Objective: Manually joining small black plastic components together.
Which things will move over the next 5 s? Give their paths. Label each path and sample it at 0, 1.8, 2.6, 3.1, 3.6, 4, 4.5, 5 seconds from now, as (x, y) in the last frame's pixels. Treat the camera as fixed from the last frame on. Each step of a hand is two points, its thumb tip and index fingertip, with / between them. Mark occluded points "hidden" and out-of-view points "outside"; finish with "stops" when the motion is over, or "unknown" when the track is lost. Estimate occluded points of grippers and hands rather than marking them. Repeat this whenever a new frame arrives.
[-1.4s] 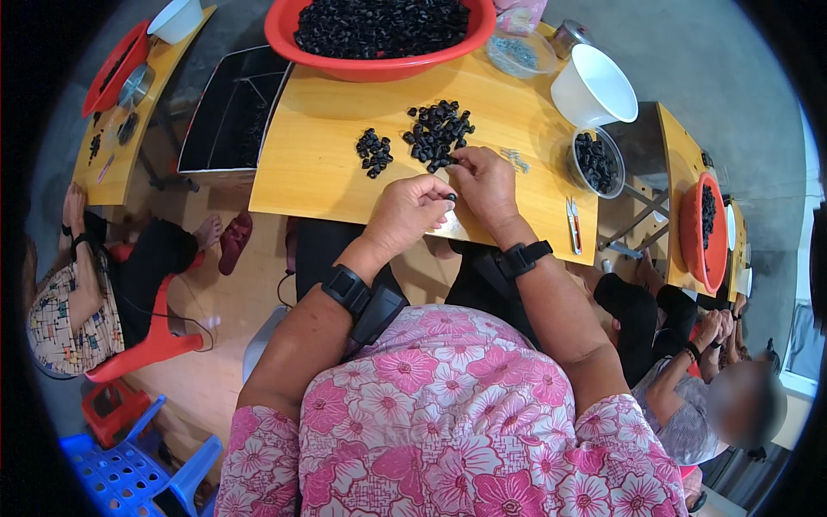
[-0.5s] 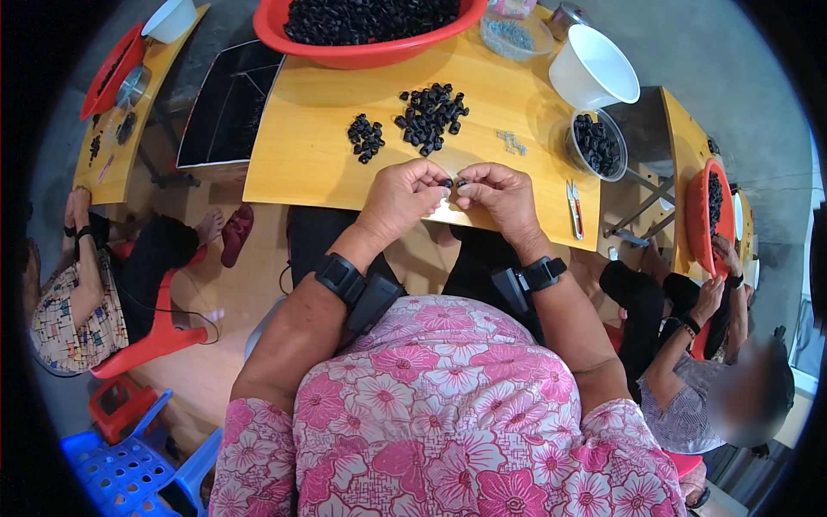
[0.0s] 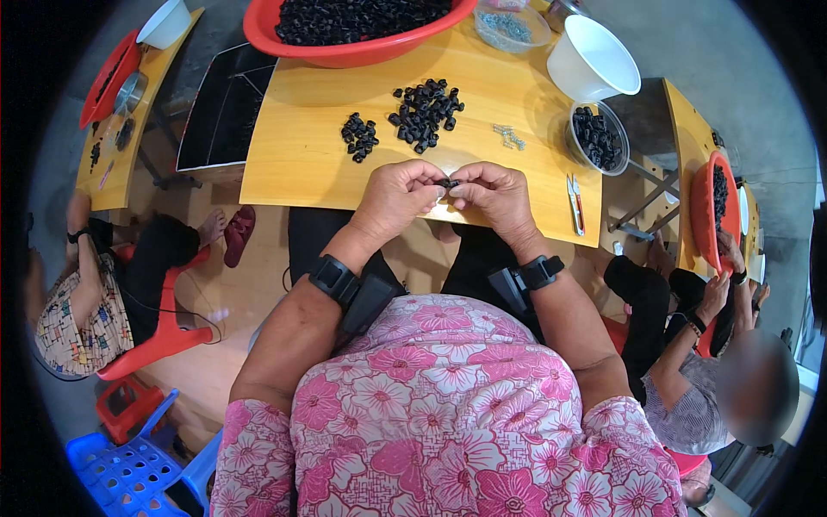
small black plastic housing: (454, 184) (436, 215) (447, 271) (454, 283) (452, 281) (463, 285) (458, 293) (455, 293)
left hand: (439, 190)/(443, 184) (428, 220)/(433, 216) (438, 273)/(444, 267) (449, 284)/(449, 281) (443, 283)/(449, 274) (458, 309)/(463, 272) (469, 319)/(470, 269) (466, 323)/(469, 268)
right hand: (455, 187)/(452, 182) (436, 232)/(431, 204) (448, 288)/(443, 265) (453, 297)/(445, 279) (453, 299)/(442, 277) (465, 298)/(459, 277) (459, 310)/(458, 281) (458, 309)/(454, 281)

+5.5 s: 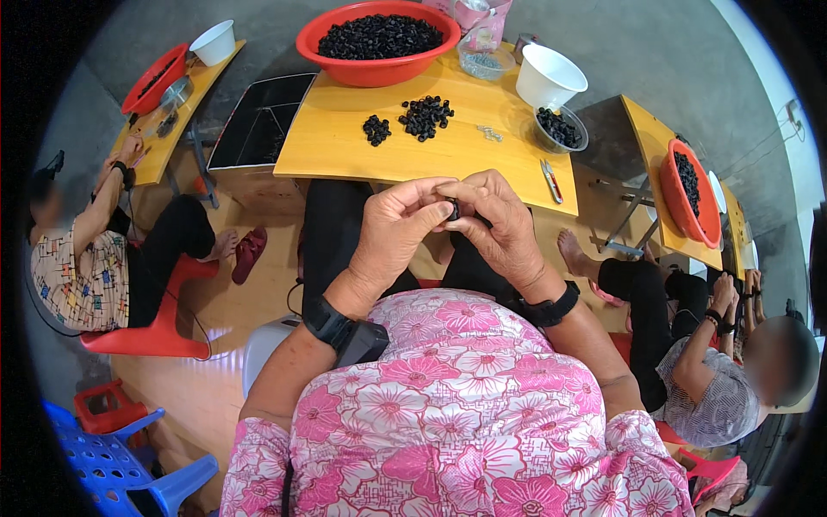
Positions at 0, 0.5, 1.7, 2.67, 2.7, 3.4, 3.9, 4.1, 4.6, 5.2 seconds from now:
left hand: (448, 207)/(454, 183) (448, 208)/(449, 173) (450, 215)/(455, 210) (445, 208)/(447, 201) (445, 206)/(447, 200) (437, 201)/(445, 198) (440, 201)/(446, 191) (450, 210)/(455, 180) (444, 207)/(450, 181) (467, 239)/(464, 189)

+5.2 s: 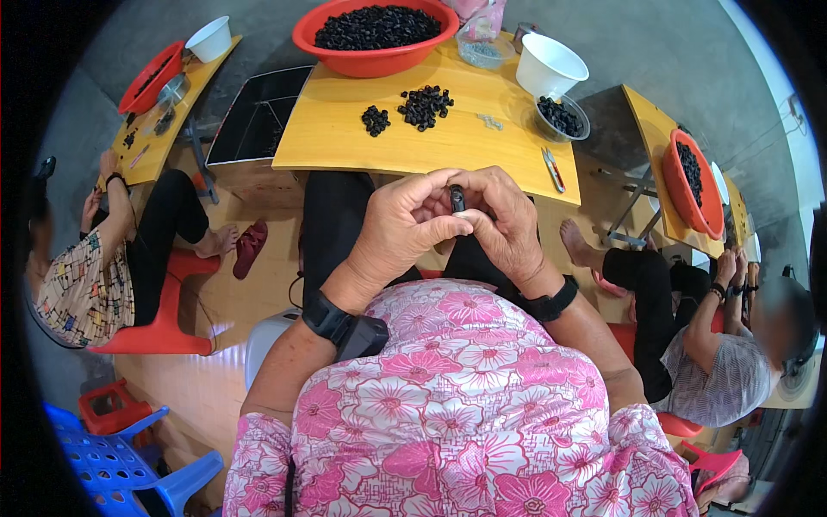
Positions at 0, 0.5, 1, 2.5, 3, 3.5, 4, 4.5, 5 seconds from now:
small black plastic housing: (457, 198) (452, 186) (571, 119) hidden hidden hidden hidden hidden hidden
small black plastic plunger: hidden hidden hidden (456, 141) (446, 163) (437, 178) (437, 185) (440, 189) (444, 189)
small metal spring: hidden hidden hidden hidden hidden hidden (494, 132) (487, 143) (464, 160)
left hand: (468, 228)/(465, 177) (453, 212)/(454, 168) (433, 224)/(445, 198) (441, 199)/(451, 183) (443, 176)/(442, 158) (435, 179)/(438, 174) (435, 190)/(439, 184) (439, 195)/(442, 185) (442, 196)/(444, 188)
right hand: (457, 212)/(457, 181) (455, 202)/(454, 176) (562, 128)/(570, 118) (460, 144)/(458, 140) (452, 170)/(448, 162) (476, 163)/(477, 160) (500, 137)/(501, 134) (499, 144)/(497, 143) (476, 161)/(472, 154)

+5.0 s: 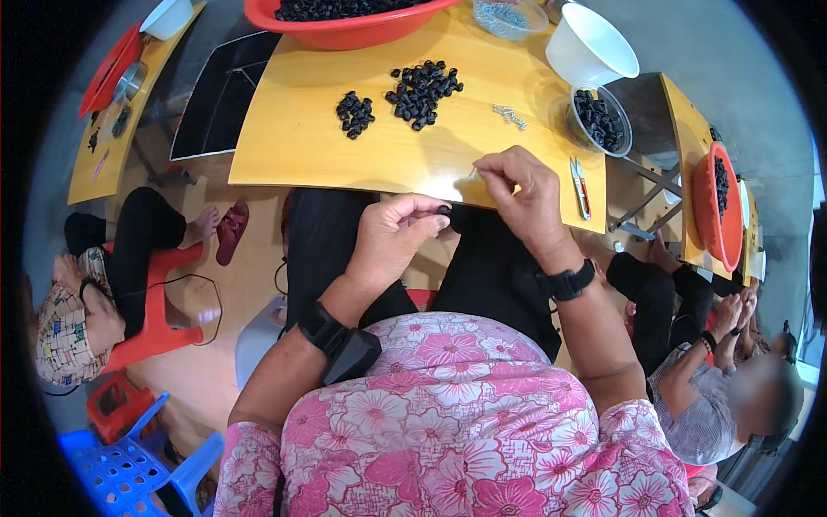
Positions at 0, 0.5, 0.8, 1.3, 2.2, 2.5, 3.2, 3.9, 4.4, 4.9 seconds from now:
small black plastic plunger: (443, 211) (445, 209) (440, 218) (439, 216) (434, 218) (431, 217) (433, 217) (434, 220) stops
small metal spring: (473, 173) (449, 203) hidden hidden hidden hidden hidden hidden hidden hidden
small black plastic housing: hidden hidden hidden hidden (435, 125) (436, 130) (445, 141) (454, 203) (443, 221) (442, 223)
left hand: (440, 222)/(444, 209) (443, 223)/(446, 211) (444, 223)/(446, 212) (437, 224)/(441, 209) (430, 229)/(437, 218) (430, 227)/(435, 215) (430, 228)/(435, 216) (433, 231)/(435, 219) stops
right hand: (488, 176)/(483, 168) (464, 207)/(459, 198) (457, 221)/(445, 210) (453, 211)/(443, 201) (442, 130)/(443, 118) (446, 133)/(446, 126) (441, 146)/(443, 140) (460, 203)/(446, 196) (452, 216)/(441, 211) (450, 218)/(439, 213)

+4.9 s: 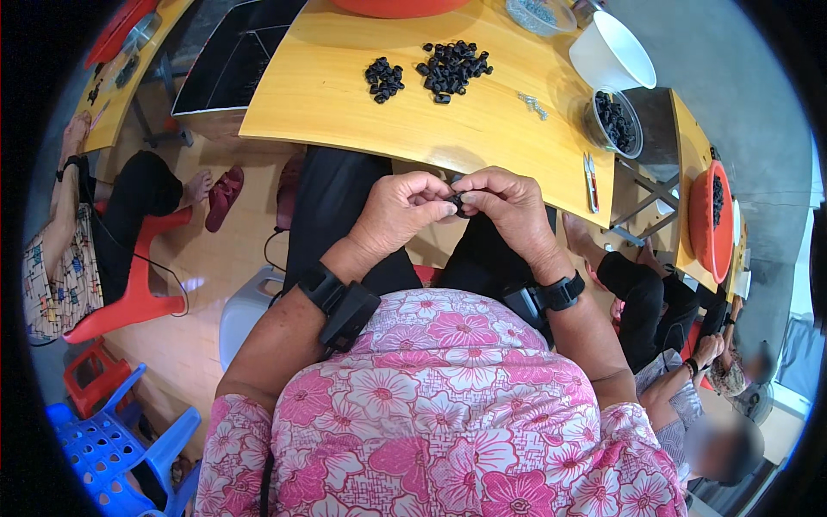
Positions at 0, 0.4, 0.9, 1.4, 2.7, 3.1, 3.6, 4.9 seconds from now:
small black plastic housing: (459, 198) (453, 199) (453, 198) (450, 191) (445, 183) (444, 188) stops
left hand: (449, 208)/(450, 199) (448, 208)/(450, 201) (449, 206)/(451, 199) (444, 198)/(446, 195) (440, 188)/(446, 191) (441, 194)/(440, 201) (450, 203)/(452, 171) (440, 193)/(441, 199)
right hand: (468, 194)/(457, 188) (463, 198)/(458, 191) (463, 194)/(458, 189) (453, 205)/(448, 179) stops

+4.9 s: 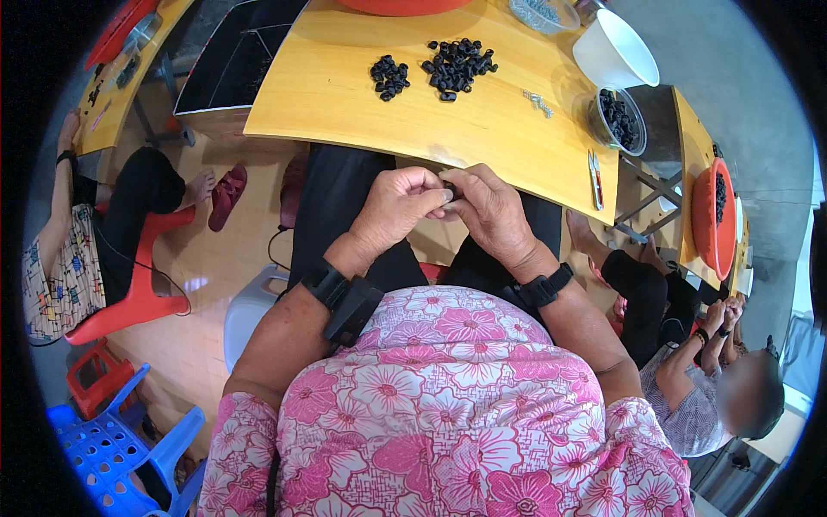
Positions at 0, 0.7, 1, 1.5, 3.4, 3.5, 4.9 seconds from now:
small black plastic housing: (451, 191) (453, 187) (443, 190) (630, 136) hidden hidden hidden
small black plastic piece: hidden hidden hidden hidden (481, 90) (481, 90) (482, 113)
left hand: (446, 191)/(446, 198) (460, 204)/(463, 174) (447, 206)/(449, 180) (449, 212)/(461, 179) (453, 206)/(464, 180) stops
right hand: (454, 203)/(449, 174) (458, 201)/(451, 174) (449, 200)/(446, 177) (624, 141)/(635, 131) (489, 94)/(483, 86) (490, 94)/(484, 87) (487, 81)/(488, 67)

